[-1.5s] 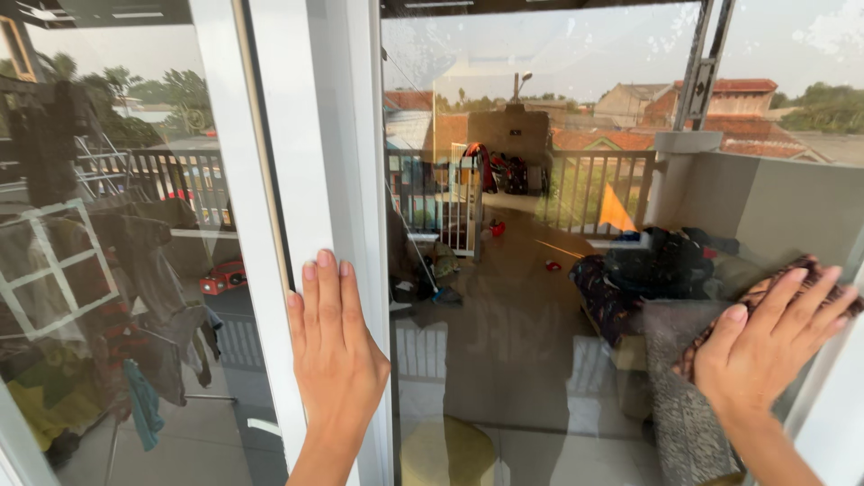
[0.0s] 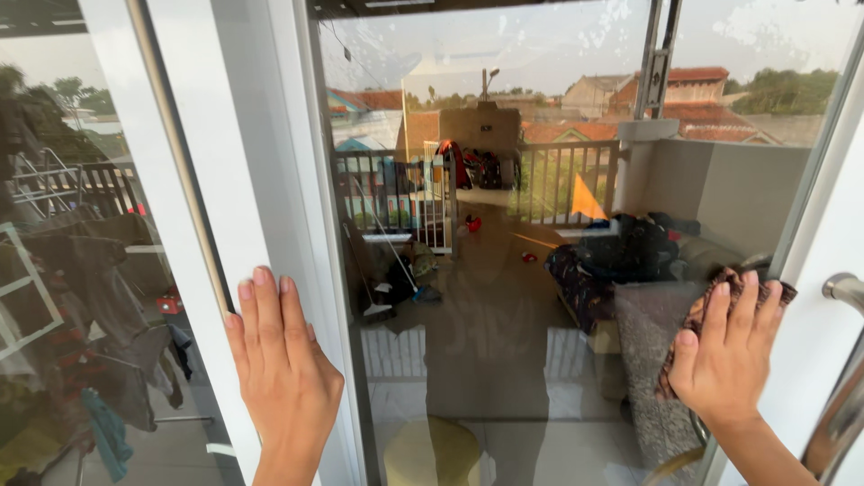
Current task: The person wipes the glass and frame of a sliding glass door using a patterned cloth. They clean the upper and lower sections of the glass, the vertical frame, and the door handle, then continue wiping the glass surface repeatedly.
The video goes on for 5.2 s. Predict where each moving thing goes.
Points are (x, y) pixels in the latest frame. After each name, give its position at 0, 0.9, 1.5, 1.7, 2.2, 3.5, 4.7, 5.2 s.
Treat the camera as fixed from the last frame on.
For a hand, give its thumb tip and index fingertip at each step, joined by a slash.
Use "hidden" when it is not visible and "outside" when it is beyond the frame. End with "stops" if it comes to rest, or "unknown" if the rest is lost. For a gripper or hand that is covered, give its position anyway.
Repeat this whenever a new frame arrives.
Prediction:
brown patterned cloth: (722, 328) (389, 322) (633, 351) (732, 338) (495, 347) (699, 372) (609, 364) (657, 353)
left hand: (297, 328)/(282, 280) (306, 338)/(292, 295) (299, 356)/(287, 307) (327, 376)/(300, 320) (318, 377)/(299, 333) (300, 385)/(301, 329) (302, 384)/(299, 332) (308, 386)/(306, 336)
right hand: (687, 330)/(721, 284) (351, 330)/(346, 281) (599, 350)/(608, 299) (704, 337)/(735, 289) (463, 347)/(486, 301) (678, 365)/(718, 326) (583, 362)/(593, 320) (638, 349)/(681, 314)

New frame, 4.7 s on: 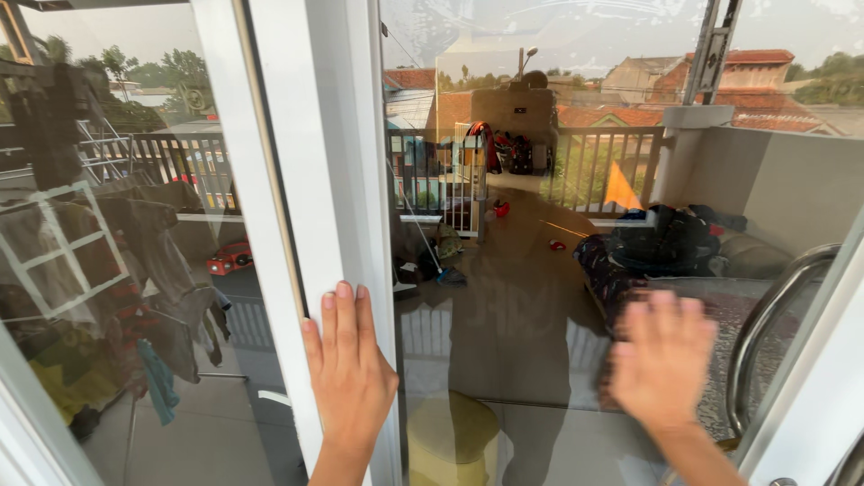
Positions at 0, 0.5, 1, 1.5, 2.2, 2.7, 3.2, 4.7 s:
brown patterned cloth: (651, 348) (704, 340) (430, 342) (566, 355) (635, 301) (430, 313) (622, 353) (616, 383)
left hand: (357, 341)/(358, 293) (362, 344)/(364, 297) (370, 344)/(360, 306) (354, 345)/(357, 302) (363, 347)/(369, 307) (365, 348)/(367, 309) (353, 346)/(359, 308) (343, 352)/(349, 309)
right hand: (623, 345)/(638, 304) (683, 335)/(732, 304) (398, 349)/(397, 307) (541, 366)/(533, 326) (605, 293)/(652, 255) (399, 324)/(395, 283) (593, 358)/(599, 316) (590, 385)/(602, 346)

